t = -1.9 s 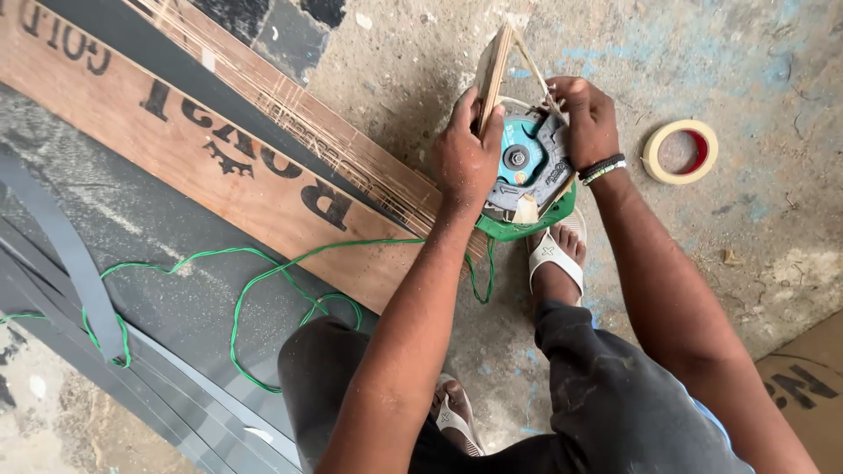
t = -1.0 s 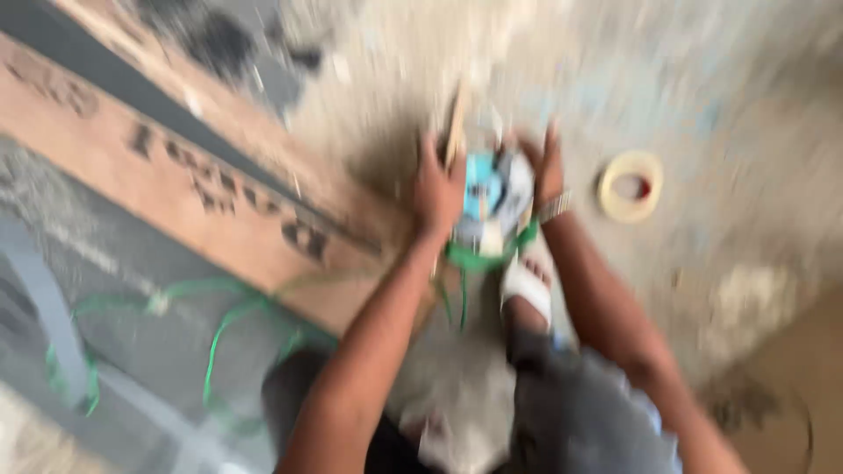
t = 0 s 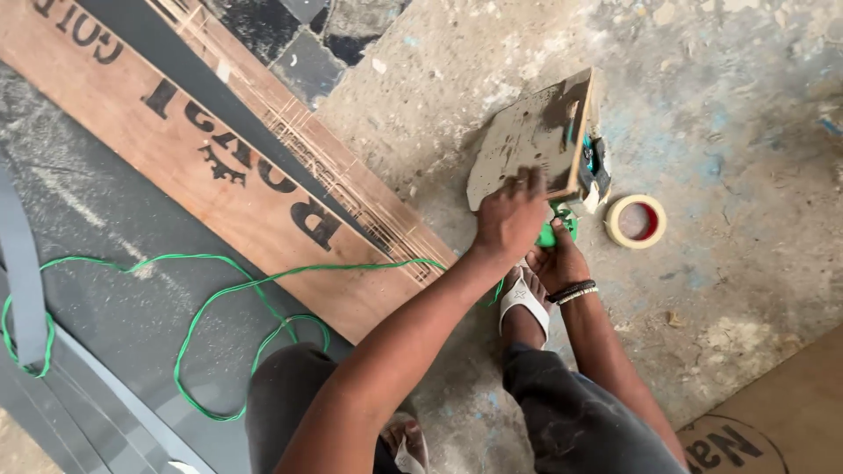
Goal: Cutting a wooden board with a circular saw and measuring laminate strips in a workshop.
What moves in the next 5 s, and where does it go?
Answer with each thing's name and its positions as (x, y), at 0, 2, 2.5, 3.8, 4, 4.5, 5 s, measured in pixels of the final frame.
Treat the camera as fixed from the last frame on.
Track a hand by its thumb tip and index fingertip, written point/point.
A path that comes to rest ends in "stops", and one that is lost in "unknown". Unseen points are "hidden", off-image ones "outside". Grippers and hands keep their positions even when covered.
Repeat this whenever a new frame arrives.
green circular saw with wooden base plate: (547, 158) (526, 223) stops
green twisted power cord: (217, 295) (312, 463) outside stops
plywood plank printed Royal Gold: (204, 155) (204, 155) (204, 155) (201, 252) (195, 256) (188, 264) (188, 264)
left hand: (535, 197)/(529, 168) (376, 448)/(373, 448) (290, 357)/(300, 363) (284, 355)/(258, 357) (282, 353)/(254, 359) (346, 328)/(313, 291) (377, 357)/(354, 319)
right hand: (559, 220)/(539, 227) (432, 205)/(428, 188) (401, 293)/(387, 263) outside (341, 184)/(345, 167) (393, 158)/(399, 133) (392, 165)/(397, 140)

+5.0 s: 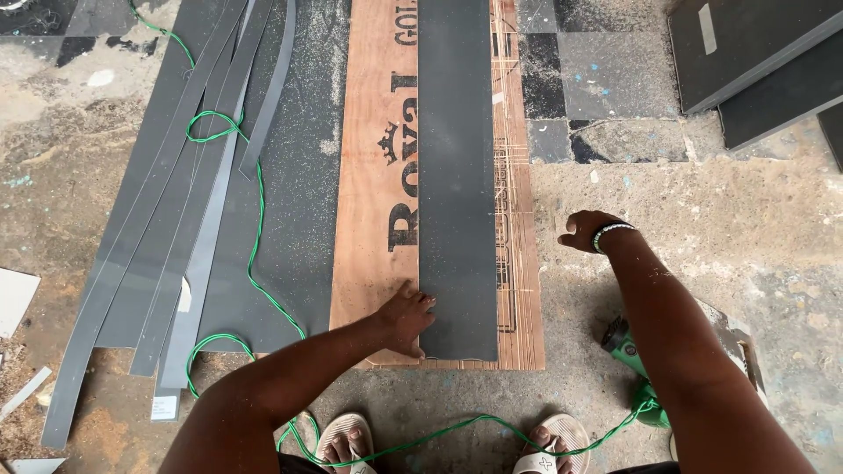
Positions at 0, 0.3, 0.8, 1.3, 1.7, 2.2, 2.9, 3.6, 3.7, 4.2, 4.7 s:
left hand: (420, 359)/(425, 315) (421, 355)/(422, 315) (423, 346)/(420, 315) (420, 364)/(425, 316) (418, 358)/(437, 327) (422, 351)/(438, 319) (426, 376)/(449, 329) (453, 362)/(470, 339) (460, 361)/(478, 338) (441, 303)/(440, 306) (504, 299)/(507, 304)
right hand: (559, 239)/(571, 228) (558, 242)/(569, 231) (795, 26)/(765, 26) unknown

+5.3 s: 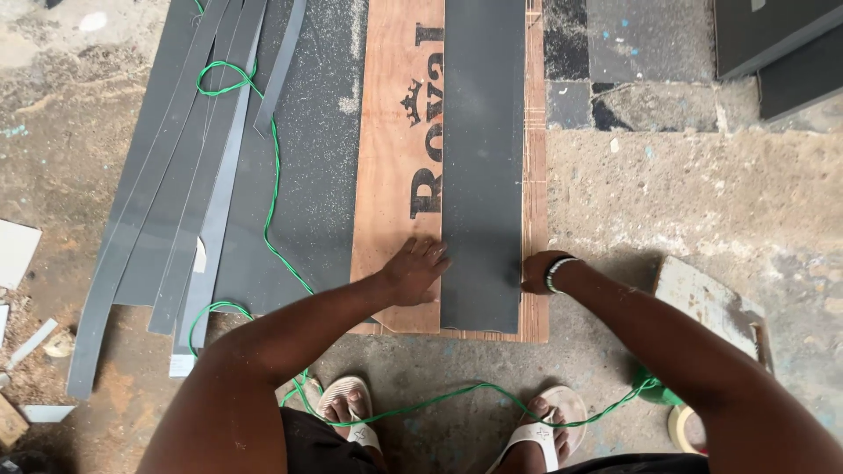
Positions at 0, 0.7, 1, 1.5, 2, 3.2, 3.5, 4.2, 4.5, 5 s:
left hand: (436, 299)/(447, 257) (408, 201)/(398, 177) (416, 263)/(421, 210) (424, 276)/(435, 234) stops
right hand: (521, 289)/(540, 286) (481, 259)/(499, 254) (507, 272)/(524, 269) (499, 283)/(513, 275) stops

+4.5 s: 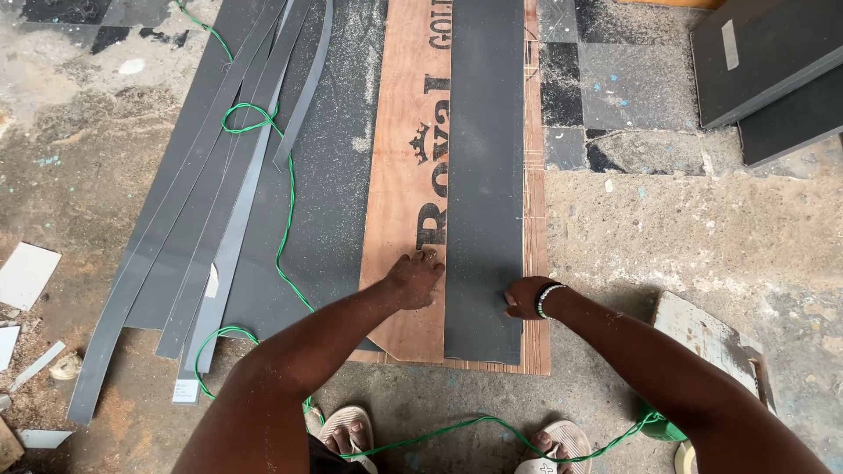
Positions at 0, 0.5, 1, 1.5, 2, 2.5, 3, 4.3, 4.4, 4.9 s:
white and blue tape measure: hidden hidden hidden hidden hidden (512, 116) (512, 116) (512, 116) (512, 116) (502, 143)
left hand: (428, 303)/(438, 265) (429, 303)/(438, 265) (428, 303)/(438, 265) (429, 303)/(439, 264) (429, 303)/(439, 263) (430, 303)/(438, 265) (436, 324)/(439, 280) (414, 325)/(417, 271) (408, 331)/(414, 278) (412, 325)/(417, 277)
right hand: (507, 315)/(519, 308) (507, 316)/(519, 308) (506, 316)/(519, 308) (506, 316)/(519, 309) (505, 313)/(512, 303) (500, 300)/(497, 257) (536, 240)/(557, 196) (528, 220)/(524, 189) (525, 219)/(524, 193) (524, 226)/(530, 215)

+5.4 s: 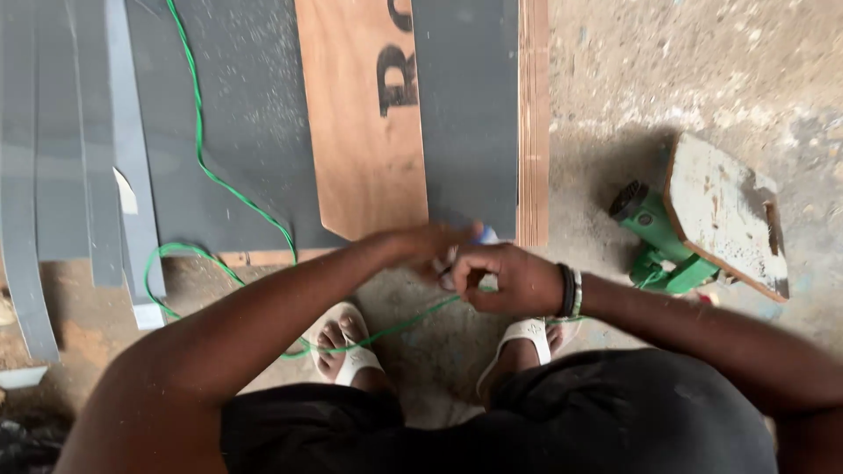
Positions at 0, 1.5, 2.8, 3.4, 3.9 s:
white and blue tape measure: (477, 242) (445, 211) (477, 210) (477, 211) (471, 223)
left hand: (468, 237)/(469, 253) (432, 257)/(407, 228) (462, 217)/(456, 216) (467, 221)/(462, 219) (455, 221)/(453, 219)
right hand: (468, 293)/(465, 289) (511, 231)/(516, 229) (528, 211)/(528, 218) (534, 214)/(532, 224) (523, 210)/(522, 224)

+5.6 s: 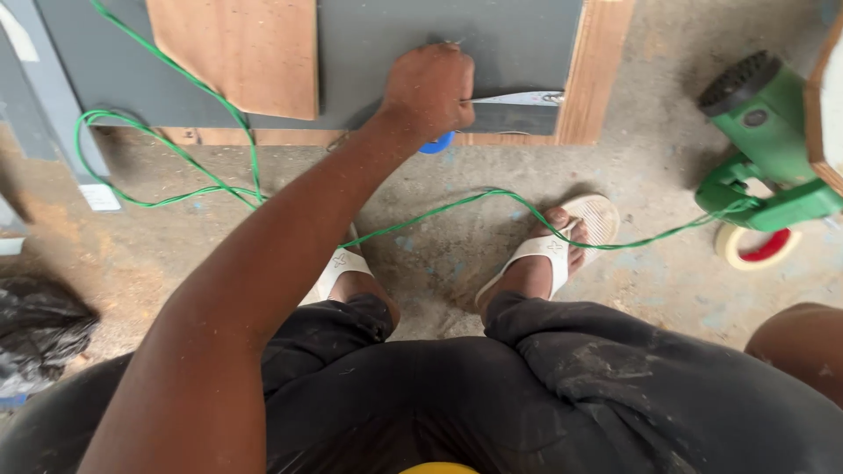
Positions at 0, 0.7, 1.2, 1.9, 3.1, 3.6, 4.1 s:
white and blue tape measure: (436, 140) (441, 135) (442, 137) (443, 138) (443, 138) (408, 149) (187, 99)
pink pencil: hidden (548, 131) (548, 128) (549, 132) (624, 117) hidden hidden
left hand: (455, 106)/(452, 98) (461, 104)/(459, 97) (459, 106)/(455, 97) (460, 103)/(457, 99) (463, 105)/(459, 101) (487, 119)/(461, 50) (223, 46)/(153, 5)
right hand: (812, 128)/(820, 116) (519, 117)/(519, 116) (521, 112)/(522, 111) (517, 115)/(522, 116) (588, 98)/(602, 94) unknown

